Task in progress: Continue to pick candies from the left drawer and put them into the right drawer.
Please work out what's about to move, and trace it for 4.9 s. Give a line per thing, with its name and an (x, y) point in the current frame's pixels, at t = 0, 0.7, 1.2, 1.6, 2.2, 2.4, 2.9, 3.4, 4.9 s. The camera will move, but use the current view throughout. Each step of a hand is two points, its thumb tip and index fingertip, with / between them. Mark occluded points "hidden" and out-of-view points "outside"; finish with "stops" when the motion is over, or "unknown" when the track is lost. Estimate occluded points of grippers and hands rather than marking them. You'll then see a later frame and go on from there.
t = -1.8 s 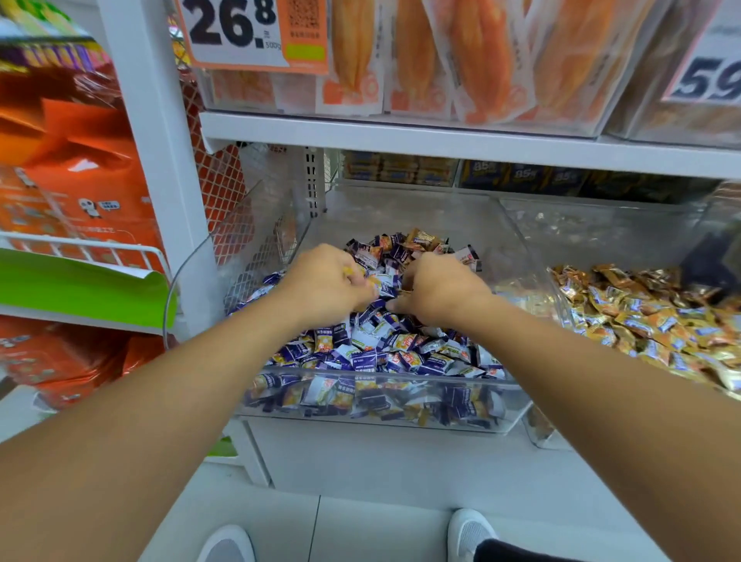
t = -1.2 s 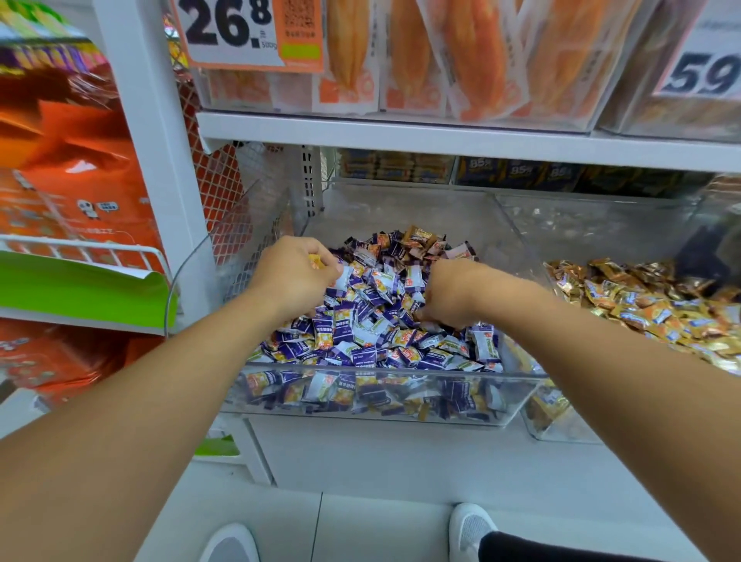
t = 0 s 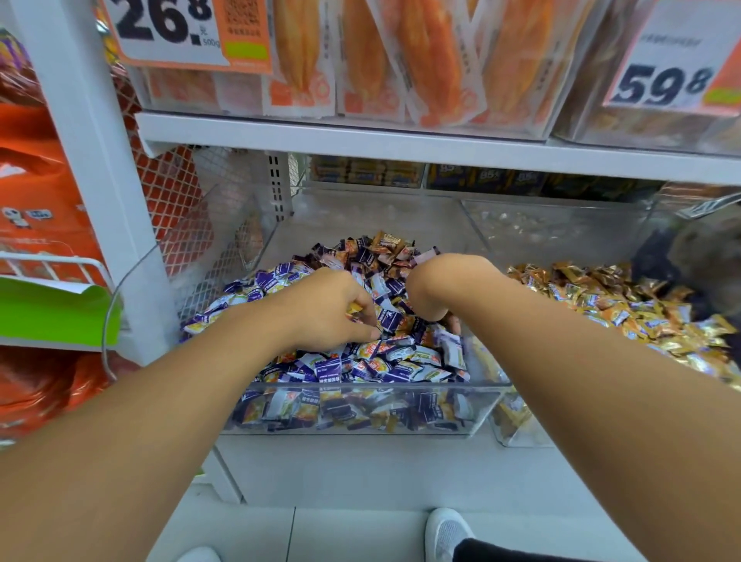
gold wrapped candy: (354, 308) (272, 296) (286, 290) (311, 274) (307, 303) (310, 300) (310, 278) (525, 260) hidden
bunch of gold wrapped candies: hidden (382, 282) hidden hidden hidden hidden (432, 290) (624, 311) hidden
orange-gold wrapped candy: hidden hidden (339, 319) (339, 319) (339, 319) (339, 314) (344, 275) (637, 261) hidden
left hand: (381, 330)/(373, 329) (312, 325)/(303, 311) (327, 328)/(311, 303) (356, 295)/(341, 285) (336, 328)/(330, 311) (344, 315)/(323, 322) (351, 284)/(337, 295) (564, 265)/(551, 275) (326, 308)/(324, 271)
right hand: (432, 290)/(424, 279) (346, 278)/(340, 296) (352, 324)/(353, 306) (337, 275)/(339, 281) (417, 308)/(407, 303) (421, 301)/(415, 306) (384, 271)/(388, 290) (669, 236)/(581, 281) (371, 226)/(392, 241)

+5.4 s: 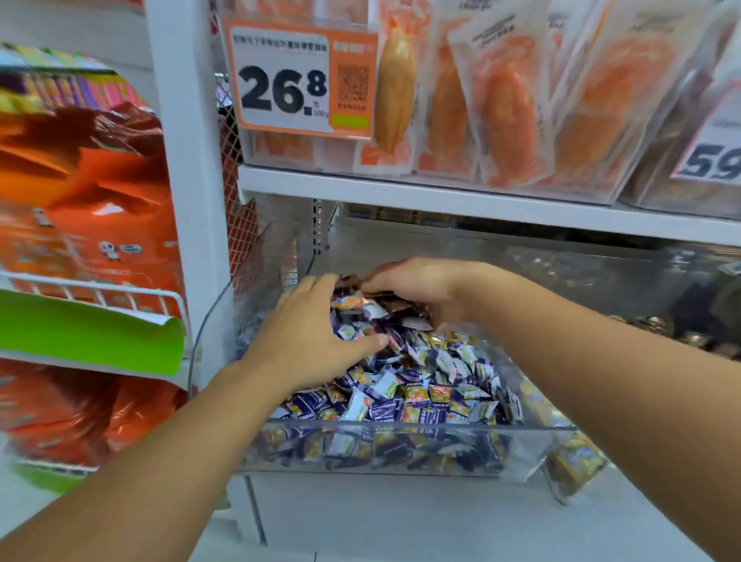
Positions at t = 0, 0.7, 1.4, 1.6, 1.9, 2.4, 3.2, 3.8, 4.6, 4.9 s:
gold wrapped candy: hidden hidden (320, 303) (333, 309) (335, 310) (362, 302) hidden hidden hidden hidden
bunch of gold wrapped candies: hidden hidden hidden (417, 289) (406, 300) (410, 281) (407, 291) hidden hidden hidden
left hand: (388, 337)/(347, 279) (363, 319)/(358, 325) (332, 294)/(346, 305) (314, 255)/(359, 280) (320, 257)/(362, 284) (379, 277)/(379, 286) (330, 333)/(324, 359) (329, 359)/(301, 370) (355, 289)/(340, 329) (365, 301)/(384, 314)
right hand: (362, 290)/(362, 305) (392, 277)/(373, 274) (399, 270)/(427, 276) (402, 270)/(413, 304) (389, 297)/(400, 305) (377, 271)/(370, 281) (403, 283)/(396, 307) (357, 312)/(393, 312) (431, 271)/(419, 283) (454, 307)/(469, 315)

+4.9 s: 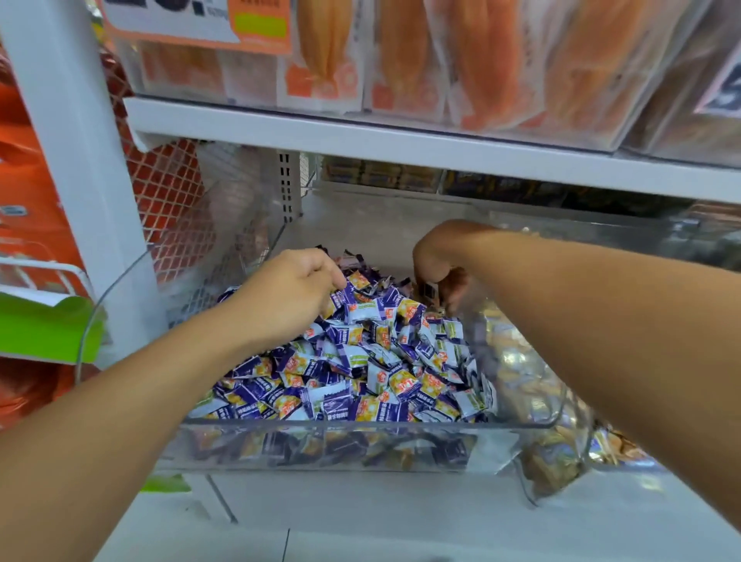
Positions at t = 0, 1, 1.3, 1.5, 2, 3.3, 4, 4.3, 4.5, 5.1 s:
gold wrapped candy: hidden (273, 263) (301, 269) (315, 286) (350, 283) hidden hidden hidden hidden hidden
bunch of gold wrapped candies: hidden (392, 246) (375, 251) (389, 265) hidden (712, 361) hidden hidden hidden hidden
left hand: (323, 273)/(344, 288) (319, 255)/(311, 274) (360, 289)/(337, 265) (365, 347)/(343, 294) (358, 284)/(349, 310) (675, 283)/(684, 284) (369, 363)/(367, 319) (344, 361)/(334, 332) (342, 336)/(303, 298) (304, 337)/(317, 311)
right hand: (433, 279)/(449, 288) (366, 243)/(336, 244) (358, 243)/(327, 241) (354, 251)/(344, 262) (442, 297)/(410, 273) outside/(670, 286) (405, 234)/(422, 255) (356, 228)/(383, 257) (346, 226)/(359, 274) (427, 342)/(442, 339)

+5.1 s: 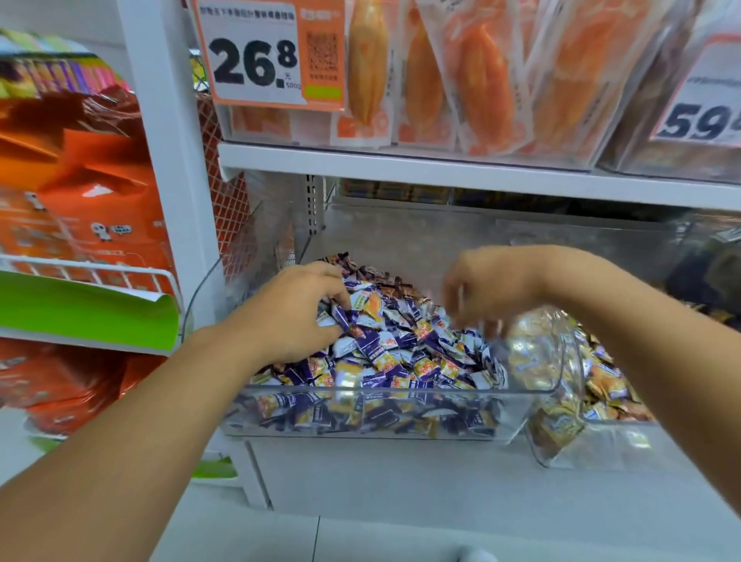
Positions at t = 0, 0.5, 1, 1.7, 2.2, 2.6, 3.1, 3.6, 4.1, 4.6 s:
gold wrapped candy: hidden (330, 373) (336, 330) (350, 282) (322, 270) (321, 268) hidden hidden hidden (353, 262)
orange-gold wrapped candy: (373, 306) (373, 306) (373, 306) (404, 252) (358, 250) hidden hidden hidden hidden hidden
left hand: (341, 330)/(351, 308) (366, 362)/(314, 350) (348, 319)/(342, 311) (351, 225)/(375, 266) (333, 249)/(336, 242) (342, 280)/(336, 266) (367, 293)/(360, 279) (384, 283)/(370, 290) (392, 292)/(385, 293) (372, 250)/(362, 283)
right hand: (445, 330)/(458, 328) (421, 298)/(414, 281) (445, 345)/(438, 331) (395, 266)/(392, 272) (425, 266)/(428, 267) (420, 292)/(423, 292) (397, 294)/(413, 295) (406, 308)/(413, 306) (409, 269)/(408, 281) (396, 298)/(428, 297)

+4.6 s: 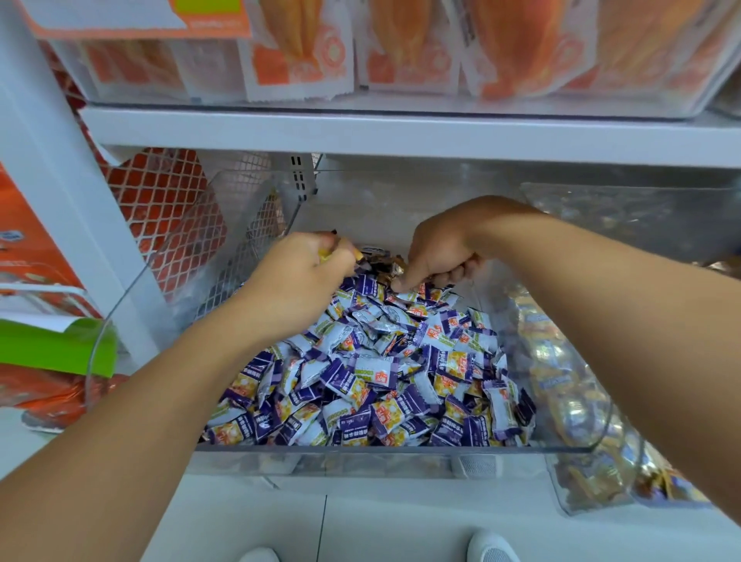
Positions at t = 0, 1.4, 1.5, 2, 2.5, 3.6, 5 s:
bunch of gold wrapped candies: (399, 267) outside outside hidden hidden hidden hidden
left hand: (354, 237)/(344, 278) (706, 279)/(709, 280) (729, 268)/(713, 238) (413, 363)/(423, 339) (374, 339)/(385, 318) (425, 385)/(408, 347) (415, 336)/(385, 323)
right hand: (391, 289)/(431, 285) outside/(706, 290) outside/(725, 285) (487, 377)/(448, 393) (452, 323)/(412, 338) (483, 324)/(474, 292) (422, 340)/(428, 336)

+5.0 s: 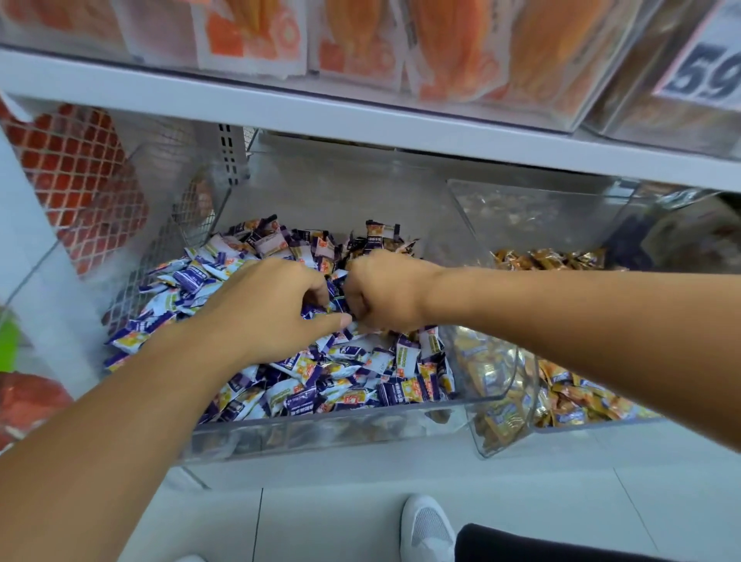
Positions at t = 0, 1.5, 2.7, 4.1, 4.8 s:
left hand: (359, 315)/(329, 304) (433, 257)/(433, 223) (365, 367)/(350, 334) (339, 322)/(326, 278) (337, 322)/(307, 295)
right hand: (363, 320)/(369, 316) (418, 242)/(400, 240) (422, 329)/(414, 326) (327, 216)/(329, 250) (368, 296)/(354, 239)

